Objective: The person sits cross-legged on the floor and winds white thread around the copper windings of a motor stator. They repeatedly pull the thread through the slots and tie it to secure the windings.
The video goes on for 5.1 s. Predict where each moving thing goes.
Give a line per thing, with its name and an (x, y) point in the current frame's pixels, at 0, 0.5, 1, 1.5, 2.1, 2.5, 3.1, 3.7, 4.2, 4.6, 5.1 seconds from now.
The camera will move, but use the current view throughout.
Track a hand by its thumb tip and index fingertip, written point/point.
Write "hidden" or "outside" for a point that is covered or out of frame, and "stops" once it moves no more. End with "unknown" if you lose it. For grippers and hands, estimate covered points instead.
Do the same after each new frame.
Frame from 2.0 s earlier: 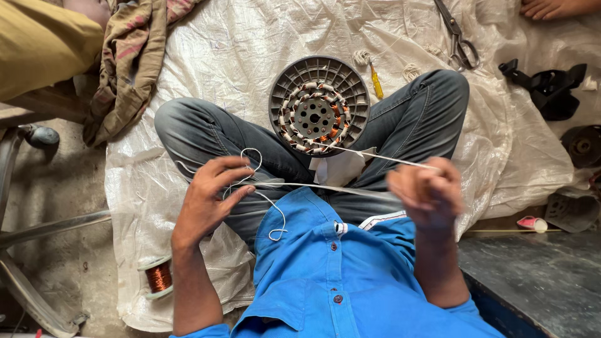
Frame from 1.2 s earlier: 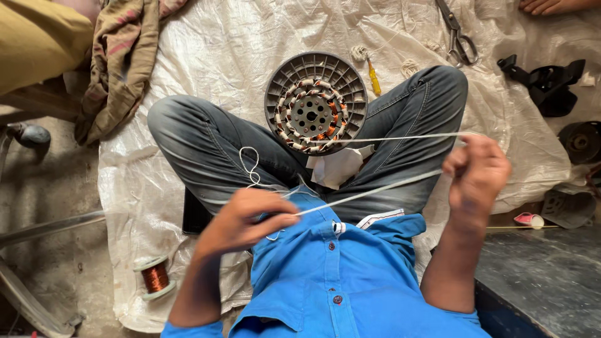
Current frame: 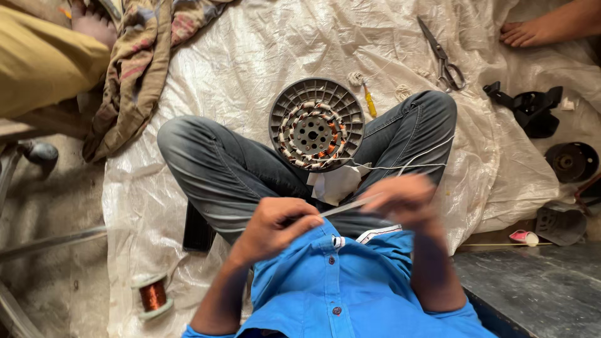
white thread: (362, 199) (362, 182) (380, 168) (375, 171) (387, 168) (371, 166) (371, 172) (420, 170) (414, 171) (413, 169) (409, 168)
left hand: (318, 220)/(317, 218) (319, 211)/(316, 208) (306, 205)/(306, 202) (308, 201)/(308, 196) (321, 195)/(322, 191) (341, 175)/(343, 163) (342, 195)/(339, 189) (343, 225)/(341, 223) (351, 235)/(349, 240) (335, 216)/(334, 212) (330, 161)/(326, 150)
right hand: (374, 212)/(366, 201) (363, 205)/(365, 169) (434, 151)/(441, 143) (371, 168)/(371, 160) (341, 190)/(339, 180) (385, 168)/(383, 166) (392, 158)/(393, 158) (354, 136)/(353, 133) (334, 127)/(333, 124) (333, 128)/(334, 126) (323, 135)/(326, 129)

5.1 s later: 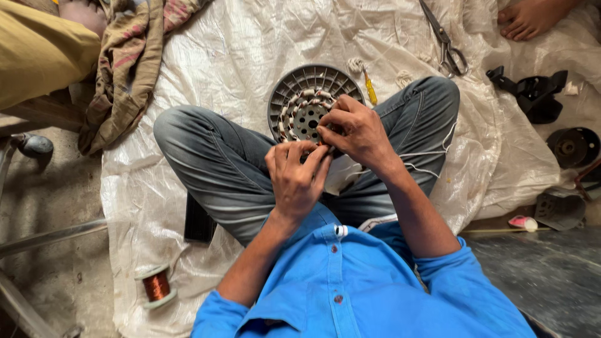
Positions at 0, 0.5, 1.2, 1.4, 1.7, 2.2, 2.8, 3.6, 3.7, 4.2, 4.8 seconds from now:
white thread: (408, 161) (372, 176) (310, 208) (319, 218) (343, 192) (359, 179) (371, 154) (389, 143) (370, 148) (394, 140) (349, 148)
left hand: (328, 157)/(324, 145) (336, 190)/(333, 183) (307, 217)/(310, 215) (294, 220)/(312, 197) (260, 181)/(287, 184) (282, 191)/(298, 187) (278, 190)/(299, 182) (265, 195)/(288, 190) (274, 195)/(297, 192) (281, 193)/(298, 190) (330, 192)/(340, 190)
right hand: (320, 130)/(323, 124) (301, 239)/(280, 233) (328, 208)/(319, 190) (351, 195)/(344, 185) (432, 144)/(430, 144) (367, 167)/(370, 132) (504, 119)/(511, 110) (565, 118)/(583, 109) (467, 124)/(482, 108) (581, 134)/(577, 128) (317, 181)/(316, 166)

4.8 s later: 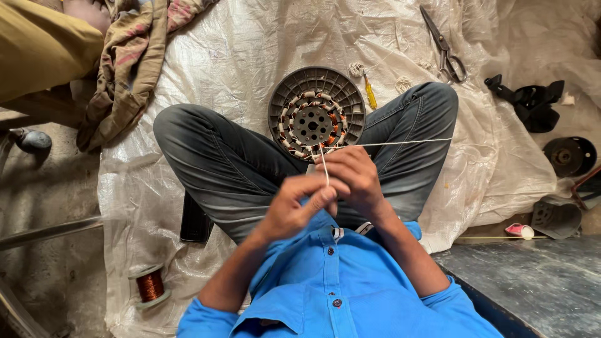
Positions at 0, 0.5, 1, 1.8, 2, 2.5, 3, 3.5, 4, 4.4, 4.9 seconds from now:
white thread: (352, 148) (343, 144) (340, 136) (345, 156) (345, 221) (343, 218) (327, 195) (316, 177) (319, 180) (323, 192) (336, 179)
left hand: (332, 190)/(342, 189) (312, 160)/(308, 143) (314, 161)/(312, 146) (320, 167)/(314, 145) (319, 164)/(313, 143) (321, 164)/(314, 143) (317, 160)/(316, 146) (320, 170)/(317, 150) (319, 171)/(314, 159) (314, 173)/(313, 160) (312, 160)/(313, 158)
right hand: (320, 180)/(319, 165) (326, 164)/(327, 157) (312, 125)/(320, 121) (351, 179)/(355, 163) (392, 293)/(385, 284) (327, 173)/(340, 165) (311, 215)/(312, 199) (274, 229)/(297, 222) (246, 228)/(268, 213) (307, 210)/(311, 195) (341, 179)/(331, 187)

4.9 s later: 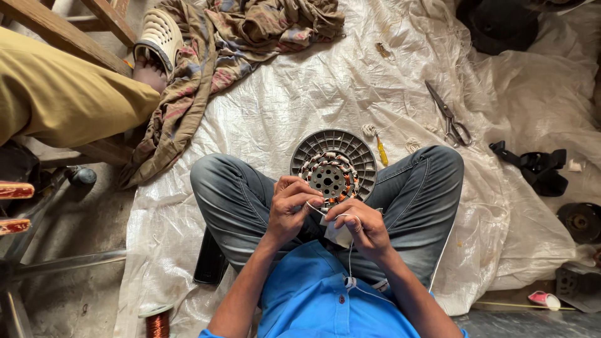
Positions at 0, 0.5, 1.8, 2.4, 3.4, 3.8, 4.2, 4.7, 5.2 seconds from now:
white thread: (343, 218) (348, 228) (291, 190) (254, 187) (244, 191) (257, 193) (251, 194) (248, 190) (247, 191)
left hand: (321, 201)/(322, 199) (319, 234)/(313, 233) (280, 203)/(280, 190) (167, 170)/(138, 166) (333, 220)/(335, 211) (342, 274)/(342, 266) (366, 259)/(360, 238) (335, 221)/(332, 204) (319, 213)/(319, 212)
right hand: (346, 217)/(338, 225) (377, 228)/(375, 240) (380, 199)/(379, 196) (398, 184)/(398, 180) (343, 218)/(344, 209) (378, 172)/(376, 165) (393, 168)/(391, 162) (347, 214)/(347, 207) (347, 217)/(349, 205)

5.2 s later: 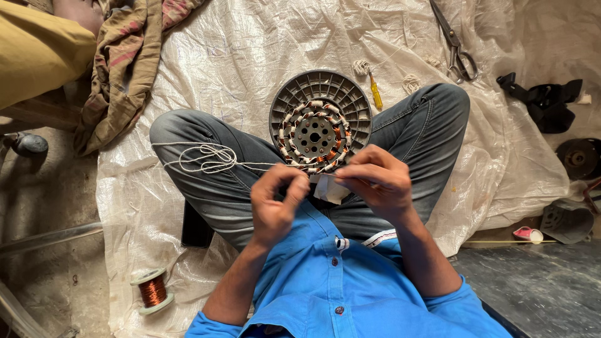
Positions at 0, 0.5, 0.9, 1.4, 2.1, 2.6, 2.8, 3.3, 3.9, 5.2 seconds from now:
white thread: (221, 160) (217, 158) (219, 158) (216, 157) (216, 157) (215, 157) (215, 159) (222, 158) (258, 171) (297, 170)
left hand: (306, 180)/(305, 178) (314, 170)/(311, 169) (315, 168)/(313, 165) (317, 167)/(313, 161) (315, 169)/(310, 164) (316, 171)/(311, 163) (319, 173)/(314, 157) (318, 180)/(318, 170) (324, 247)/(330, 240) (313, 199)/(316, 193)
right hand: (337, 183)/(340, 170) (344, 164)/(348, 152) (343, 165)/(342, 156) (346, 157)/(346, 152) (336, 136)/(334, 128) (323, 130)/(322, 126) (313, 133)/(314, 126) (306, 217)/(299, 205) (342, 205)/(331, 197) (357, 192)/(360, 180)

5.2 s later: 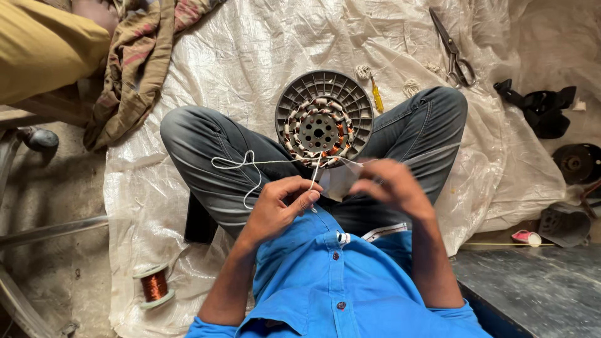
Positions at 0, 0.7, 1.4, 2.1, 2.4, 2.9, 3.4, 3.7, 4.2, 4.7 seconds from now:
white thread: (300, 169) (325, 164) (340, 157) (342, 158) (334, 152) (332, 147) (323, 139) (316, 133) (312, 128) (331, 150)
left hand: (317, 197)/(319, 191) (312, 195)/(316, 190) (307, 203)/(313, 195) (297, 168)/(310, 166) (295, 122)/(290, 99) (320, 169)/(314, 150) (320, 167)/(309, 145) (321, 164)/(299, 144) (319, 166)/(314, 147) (325, 167)/(317, 147)
right hand: (359, 193)/(363, 180) (368, 191)/(364, 182) (356, 166)/(365, 156) (317, 173)/(313, 162) (327, 168)/(330, 161) (328, 165)/(331, 159) (312, 161)/(309, 154) (306, 149)/(303, 141) (312, 138)/(311, 132) (351, 152)/(364, 132)

